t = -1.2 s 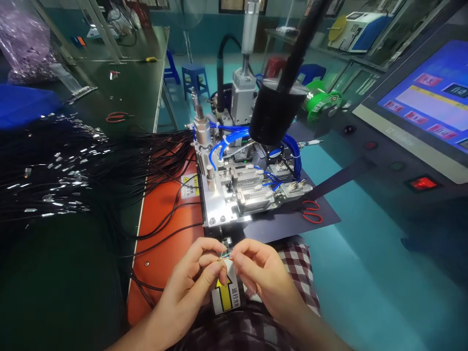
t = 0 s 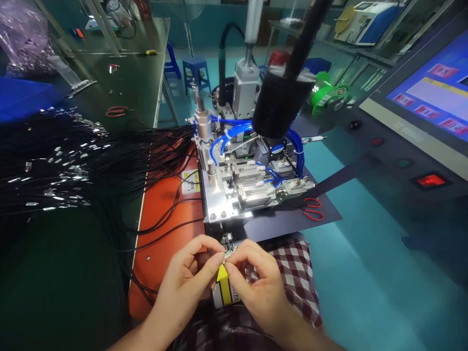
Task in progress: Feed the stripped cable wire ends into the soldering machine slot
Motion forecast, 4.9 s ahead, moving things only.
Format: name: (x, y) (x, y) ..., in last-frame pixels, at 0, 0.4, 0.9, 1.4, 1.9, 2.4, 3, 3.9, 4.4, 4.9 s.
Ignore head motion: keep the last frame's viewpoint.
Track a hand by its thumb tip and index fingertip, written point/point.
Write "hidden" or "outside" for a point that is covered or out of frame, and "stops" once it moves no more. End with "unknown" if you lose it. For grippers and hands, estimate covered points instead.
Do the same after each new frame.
right hand: (230, 264)/(232, 277) (226, 264)/(230, 280) (234, 255)/(234, 260) (231, 257)/(232, 264) (232, 259)/(230, 265) (232, 262)/(228, 269) (229, 263)/(228, 271) (234, 250)/(231, 254) (227, 255)/(229, 260) (228, 255)/(230, 260)

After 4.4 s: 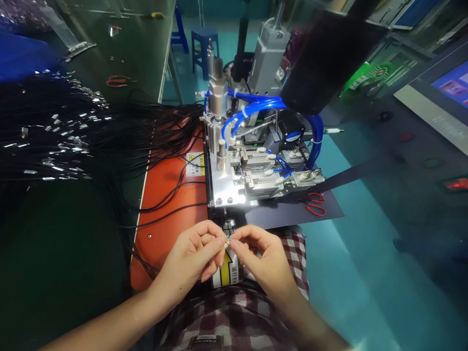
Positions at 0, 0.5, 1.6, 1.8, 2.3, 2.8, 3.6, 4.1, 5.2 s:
black cable with stripped colored wire ends: (226, 241) (226, 241) (226, 240) (226, 240) (227, 240) (229, 240) (227, 242) (233, 242) (230, 222)
left hand: (230, 236)/(224, 244) (230, 234)/(225, 244) (230, 236)/(226, 244) (231, 236)/(226, 246) (229, 237)/(225, 245) (230, 238)/(224, 249) (231, 236)/(224, 249) (234, 241)/(233, 243) (217, 229)/(228, 222)
right hand: (230, 240)/(231, 245) (231, 240)/(232, 245) (232, 240)/(232, 245) (232, 239)/(232, 244) (234, 238)/(233, 246) (242, 233)/(244, 245) (233, 240)/(234, 247) (238, 236)/(242, 248) (237, 217)/(241, 225)

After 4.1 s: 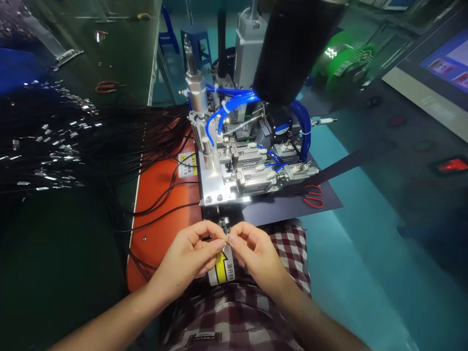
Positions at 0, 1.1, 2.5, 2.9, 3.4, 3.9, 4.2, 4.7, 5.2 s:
black cable with stripped colored wire ends: (224, 241) (225, 223) stops
left hand: (225, 239)/(225, 242) (209, 229)/(221, 221) (211, 231)/(224, 221) (212, 229)/(221, 222) stops
right hand: (228, 234)/(234, 245) (230, 215)/(234, 223) (234, 216)/(235, 224) (235, 213)/(235, 221) (230, 216)/(230, 222) (232, 215)/(233, 224) (230, 214)/(233, 221) (232, 221)/(233, 230) (231, 220)/(234, 227)

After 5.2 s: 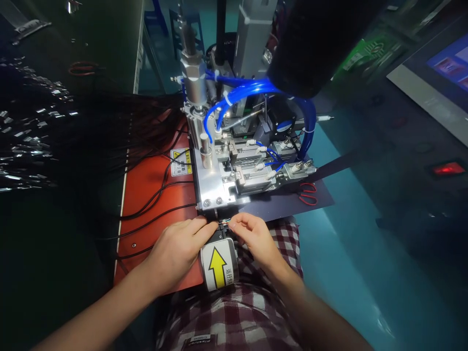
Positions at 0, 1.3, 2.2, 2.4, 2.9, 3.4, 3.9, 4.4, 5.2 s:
black cable with stripped colored wire ends: (220, 223) (220, 223) (168, 211) stops
black cable with stripped colored wire ends: hidden hidden hidden hidden hidden (115, 284) (211, 267) (235, 251) (229, 252)
left hand: (206, 234)/(216, 228) (210, 239)/(222, 226) (185, 261)/(192, 232) (185, 259)/(191, 231) (184, 251)/(189, 226) (149, 333)/(170, 325) (175, 287)/(184, 273) (234, 257)/(239, 247) (231, 253)/(233, 249)
right hand: (230, 223)/(232, 230) (230, 213)/(232, 227) (229, 215)/(231, 227) (240, 212)/(233, 223) (250, 220)/(246, 232) (262, 224)/(259, 236) (243, 255)/(241, 245) (248, 254)/(247, 251) (234, 247)/(235, 251)

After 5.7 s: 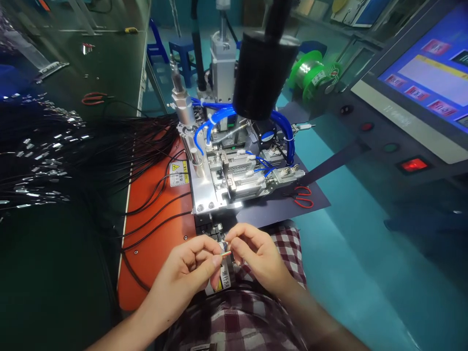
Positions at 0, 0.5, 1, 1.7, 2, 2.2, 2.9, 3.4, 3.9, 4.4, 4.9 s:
right hand: (230, 240)/(228, 245) (226, 246)/(227, 247) (223, 249)/(227, 253) (222, 259)/(223, 268) (222, 253)/(224, 255) (220, 253)/(224, 256) (221, 254)/(224, 256) (221, 252)/(224, 256) (219, 252)/(223, 257) (221, 249)/(223, 258) (223, 248)/(228, 259)

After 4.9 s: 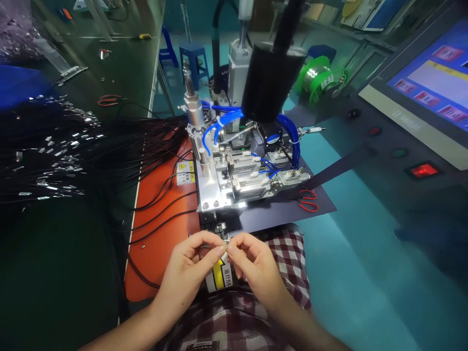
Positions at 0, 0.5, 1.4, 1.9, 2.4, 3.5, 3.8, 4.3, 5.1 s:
black cable with stripped colored wire ends: (225, 247) (219, 228) (220, 226) (221, 229) (221, 227) (224, 246) (222, 244) (224, 246) (220, 225)
left hand: (226, 247)/(225, 252) (210, 233)/(219, 232) (208, 237)/(220, 228) (204, 243)/(217, 229) (205, 239)/(219, 227) (226, 246)/(225, 254) (225, 244)/(223, 251) (220, 245)/(222, 247) (207, 235)/(219, 228)
right hand: (226, 245)/(231, 256) (229, 223)/(233, 231) (227, 222)/(231, 230) (233, 227)/(233, 232) (229, 224)/(232, 232) (230, 241)/(232, 251) (225, 240)/(230, 250) (226, 238)/(232, 247) (226, 221)/(230, 229)

